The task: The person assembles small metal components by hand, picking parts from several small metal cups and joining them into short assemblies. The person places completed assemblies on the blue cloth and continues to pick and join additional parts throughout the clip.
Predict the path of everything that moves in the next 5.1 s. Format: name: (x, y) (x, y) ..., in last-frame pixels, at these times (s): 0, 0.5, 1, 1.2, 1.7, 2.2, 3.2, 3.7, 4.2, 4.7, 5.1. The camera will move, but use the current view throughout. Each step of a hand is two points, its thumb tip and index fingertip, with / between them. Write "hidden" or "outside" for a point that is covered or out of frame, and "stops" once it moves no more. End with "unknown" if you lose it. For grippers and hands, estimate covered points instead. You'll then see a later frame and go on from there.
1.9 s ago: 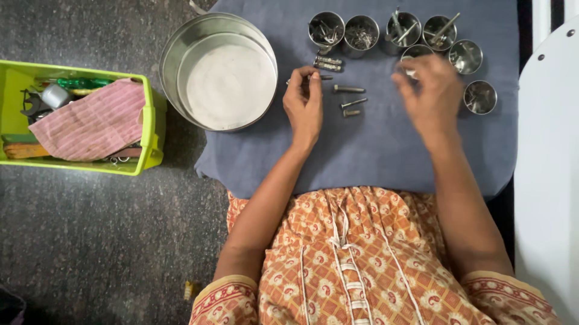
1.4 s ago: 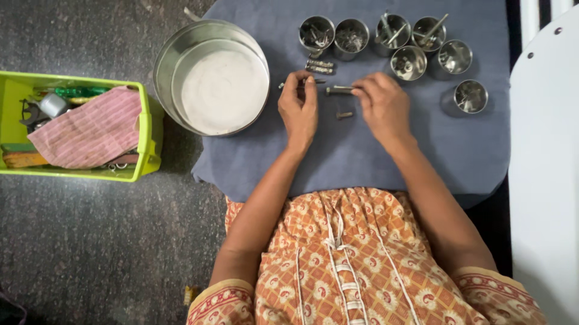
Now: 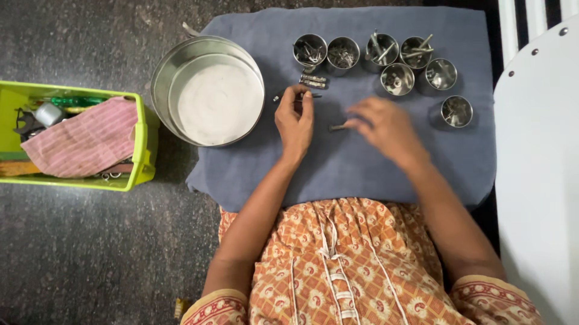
short hex bolt: (337, 127) (425, 55) hidden hidden hidden hidden hidden hidden hidden hidden hidden
dark slender screw: (311, 96) (324, 104) (337, 106) (338, 102) hidden hidden hidden hidden hidden hidden hidden
thin bolt with dark nuts: (278, 98) (278, 98) (278, 98) (278, 98) (281, 94) (283, 90) (339, 101) (330, 100) (322, 96) stops
left hand: (308, 93)/(307, 92) (323, 102)/(320, 100) (330, 108)/(327, 105) (331, 109)/(327, 103) (297, 98)/(297, 95) (279, 115)/(277, 94) (326, 103)/(328, 95) (319, 99)/(324, 94) stops
right hand: (350, 125)/(352, 111) (422, 61)/(426, 55) (344, 110)/(344, 95) (345, 103)/(344, 92) (444, 43)/(439, 33) (301, 124)/(307, 117) (337, 108)/(337, 93) (330, 105)/(334, 96) (333, 101)/(339, 94) (336, 97)/(338, 90) (327, 103)/(331, 91)

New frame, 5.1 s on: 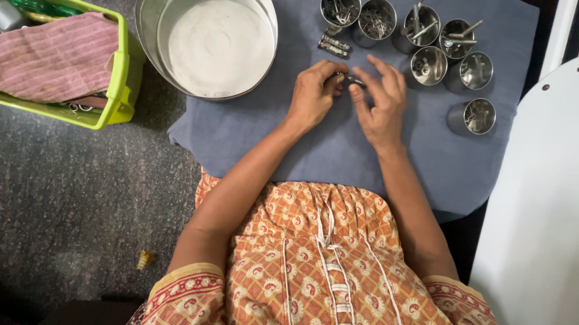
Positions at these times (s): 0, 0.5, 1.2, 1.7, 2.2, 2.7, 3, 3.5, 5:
thin bolt with dark nuts: (350, 79) (351, 79) (352, 81) (351, 80) (350, 79) (351, 78) (351, 79) (352, 80) (337, 82)
left hand: (340, 76)/(346, 71) (340, 79)/(349, 75) (341, 78)/(348, 73) (339, 77)/(346, 72) (340, 77)/(345, 71) (342, 77)/(347, 69) (345, 81)/(348, 73) (341, 81)/(344, 75) (323, 81)/(326, 75)
right hand: (354, 86)/(360, 72) (351, 85)/(358, 78) (349, 88)/(358, 76) (351, 89)/(360, 82) (363, 84)/(367, 85) (353, 84)/(361, 72) (350, 86)/(358, 76) (359, 94)/(358, 79) (341, 92)/(348, 80)

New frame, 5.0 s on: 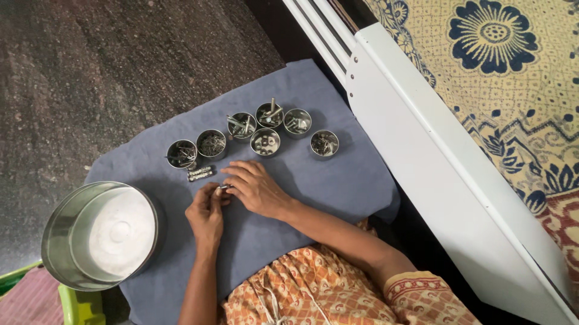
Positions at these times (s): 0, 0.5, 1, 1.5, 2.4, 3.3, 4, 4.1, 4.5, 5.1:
right hand: (229, 193)/(227, 182) (231, 192)/(225, 180) (232, 188)/(225, 180) (240, 189)/(223, 174) (228, 191)/(224, 177) (230, 199)/(229, 185) (230, 193)/(231, 183) (232, 191)/(236, 187) (232, 194)/(230, 180) (239, 188)/(243, 185)

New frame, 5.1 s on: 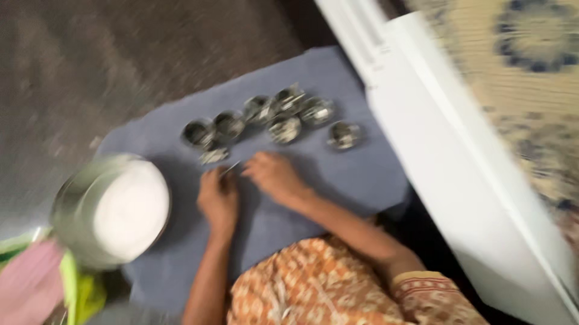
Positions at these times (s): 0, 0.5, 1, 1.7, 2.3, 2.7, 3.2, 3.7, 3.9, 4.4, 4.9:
thin bolt with dark nuts: (230, 169) (225, 174) (227, 173) (223, 179) stops
bolt with silver nuts: (214, 159) (214, 159) (214, 159) (214, 159) (214, 167) (215, 169) (216, 171) (215, 170) (217, 169) (218, 175) (223, 170)
left hand: (229, 175)/(226, 170) (224, 176)/(222, 173) (224, 177)/(221, 172) (205, 180)/(196, 169) (208, 176)/(204, 166) (213, 171)/(209, 155) (212, 175)/(210, 167) (210, 172)/(210, 167) (209, 173)/(211, 169) (212, 178)/(214, 170) (215, 175)/(215, 170)
right hand: (246, 175)/(249, 172) (258, 200)/(261, 192) (245, 174)/(240, 167) (253, 152)/(252, 145) (219, 170)/(217, 160) (221, 149)/(205, 146) (215, 166)/(222, 161) (221, 168)/(222, 163) (223, 170)/(219, 164) (224, 168)/(224, 166) (233, 169)/(230, 164)

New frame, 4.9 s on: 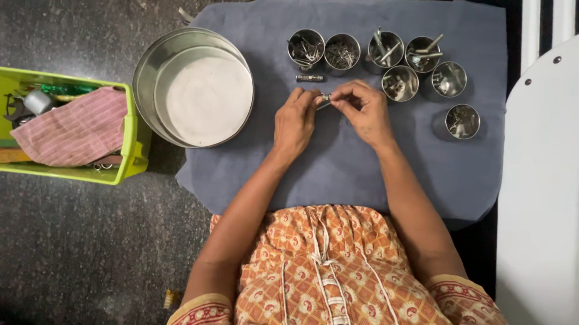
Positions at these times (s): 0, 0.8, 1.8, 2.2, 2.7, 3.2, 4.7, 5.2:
left hand: (317, 99)/(319, 93) (317, 94)/(316, 88) (316, 94)/(314, 90) (314, 94)/(312, 89) (317, 98)/(318, 92) (314, 97)/(317, 91) (312, 94)/(312, 88) (309, 93)/(309, 88)
right hand: (333, 101)/(333, 94) (342, 100)/(329, 86) (342, 104)/(327, 88) (347, 97)/(335, 90) (325, 102)/(324, 88) (332, 102)/(333, 90) (339, 99)/(336, 73) (334, 101)/(331, 92)

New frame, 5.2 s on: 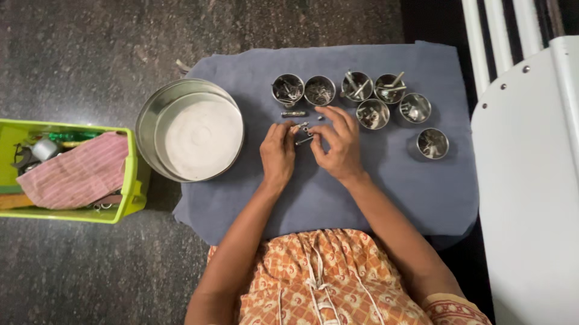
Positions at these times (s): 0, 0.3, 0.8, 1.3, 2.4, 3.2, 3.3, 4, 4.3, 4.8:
right hand: (315, 135)/(312, 127) (316, 135)/(310, 125) (307, 140)/(305, 128) (308, 136)/(310, 124) (307, 141)/(311, 136) (312, 133)/(312, 123) (313, 135)/(315, 126) (327, 137)/(318, 125) stops

